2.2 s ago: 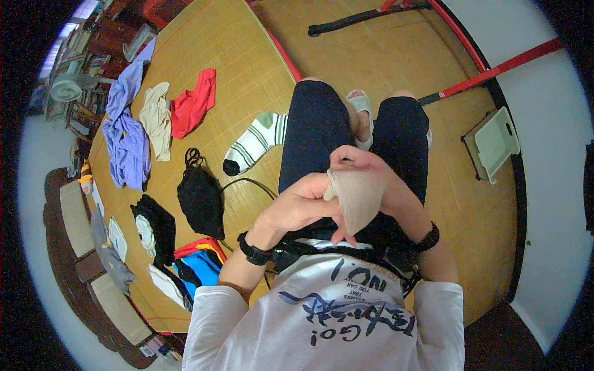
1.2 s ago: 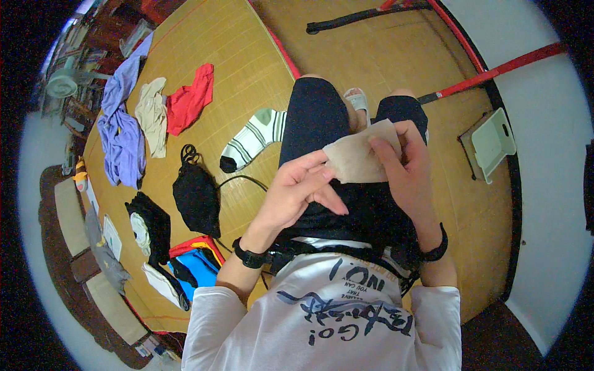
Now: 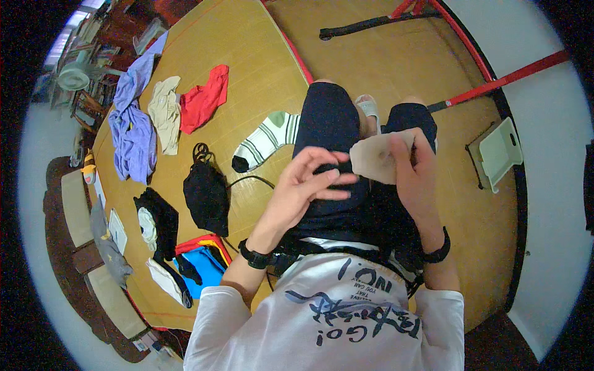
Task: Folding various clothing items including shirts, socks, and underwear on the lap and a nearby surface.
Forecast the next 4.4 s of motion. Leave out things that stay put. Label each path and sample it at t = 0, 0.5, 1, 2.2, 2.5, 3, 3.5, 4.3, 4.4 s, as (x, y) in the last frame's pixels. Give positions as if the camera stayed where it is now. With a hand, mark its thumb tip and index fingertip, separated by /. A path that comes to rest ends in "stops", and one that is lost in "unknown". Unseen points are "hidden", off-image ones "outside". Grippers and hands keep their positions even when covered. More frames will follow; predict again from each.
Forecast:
beige folded sock: (381, 157) (345, 163) (265, 178) (152, 231) (149, 234) stops
black strappy top: (206, 194) (206, 194) (206, 194) (206, 194) (206, 194) (206, 194) (206, 194) (204, 202) (198, 204)
left hand: (335, 174)/(338, 158) (333, 161)/(337, 147) (275, 173)/(280, 168) (161, 223)/(155, 226) (157, 206)/(147, 214) (173, 191)/(155, 192) (259, 159)/(247, 154) (196, 198)/(197, 194) (189, 199)/(192, 195)
right hand: (391, 138)/(392, 144) (365, 151)/(370, 148) (359, 161)/(355, 152) (369, 171)/(370, 168) (367, 175)/(369, 171) (361, 178)/(366, 174) (361, 181)/(366, 176) (372, 172)/(370, 170) (372, 171)/(370, 169)

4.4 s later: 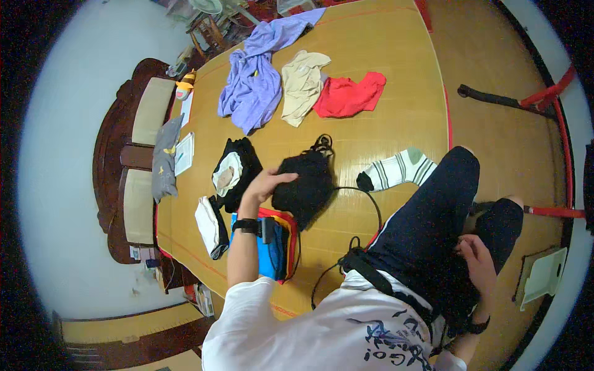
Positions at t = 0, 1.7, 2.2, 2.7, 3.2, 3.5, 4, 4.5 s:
black strappy top: (304, 185) (228, 171) stops
red underwear: (349, 96) (349, 96) (349, 96) (370, 102) (454, 239) (452, 269) (452, 260) (452, 265)
left hand: (292, 174)/(293, 171) (236, 184)/(234, 186) (330, 127)/(315, 111) (365, 112)/(353, 110) (434, 235)/(439, 221) (423, 242)/(420, 232) (408, 241)/(404, 219) (396, 225)/(409, 216)
right hand: (463, 244)/(460, 241) (459, 242)/(458, 242) (457, 251)/(463, 245) (466, 254)/(472, 244) (451, 249)/(455, 214) (468, 274)/(484, 259) (501, 282)/(501, 275) (488, 311)/(490, 304)

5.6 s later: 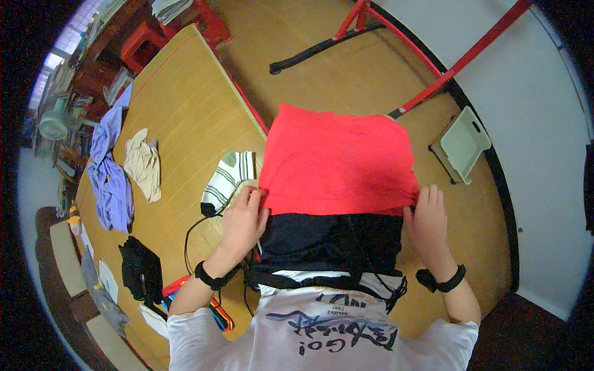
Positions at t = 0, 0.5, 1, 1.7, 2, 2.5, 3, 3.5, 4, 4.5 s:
red underwear: (337, 163) (341, 151) (344, 137) (327, 142) (319, 130) (338, 138) (341, 125) (352, 128) (349, 129) (339, 121)
left hand: (265, 209)/(262, 193) (249, 161)/(251, 149) (218, 120)/(224, 100) (175, 122)/(191, 119) (170, 120)/(203, 105) (188, 147)/(213, 132) (185, 127)/(188, 116) (186, 129)/(186, 119) (191, 135)/(192, 123) (163, 123)/(161, 116)
right hand: (409, 202)/(419, 192) (442, 175)/(448, 181) (472, 144)/(486, 134) (487, 160)/(473, 137) (492, 150)/(479, 141) (481, 144)/(487, 142) (485, 134)/(490, 133) (488, 133)/(492, 136) (484, 129)/(488, 130) (489, 128)/(493, 130)

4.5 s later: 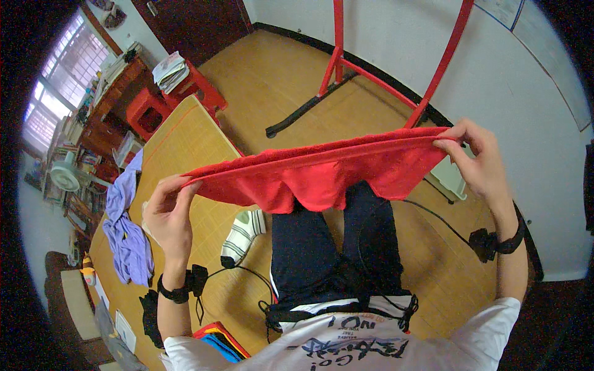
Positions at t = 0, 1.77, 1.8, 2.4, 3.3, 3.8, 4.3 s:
red underwear: (320, 173) (299, 233) (296, 232) (313, 222) (305, 212) (297, 215) (304, 210)
left hand: (191, 185)/(189, 179) (265, 164)/(262, 162) (270, 169)/(266, 166) (301, 207)/(303, 194) (240, 217)/(264, 203) (236, 222)/(271, 207) (239, 205)/(261, 195)
right hand: (439, 144)/(444, 144) (320, 250)/(313, 232) (310, 229)/(311, 209) (300, 210)/(307, 185) (351, 209)/(356, 198) (365, 217)/(360, 216) (366, 218)/(363, 210)

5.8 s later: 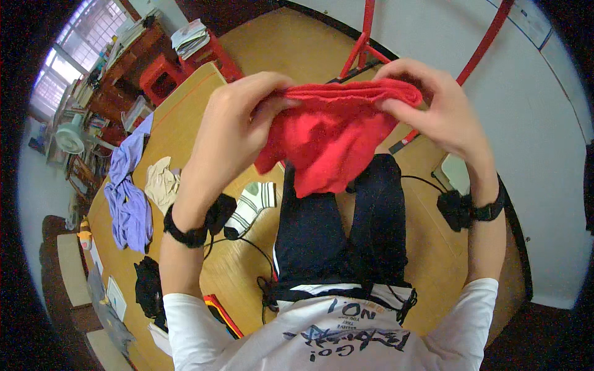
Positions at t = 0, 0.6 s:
red underwear: (329, 130) (303, 103)
left hand: (280, 97)/(287, 82) (237, 87)/(248, 74)
right hand: (388, 105)/(381, 84) (348, 97)/(349, 76)

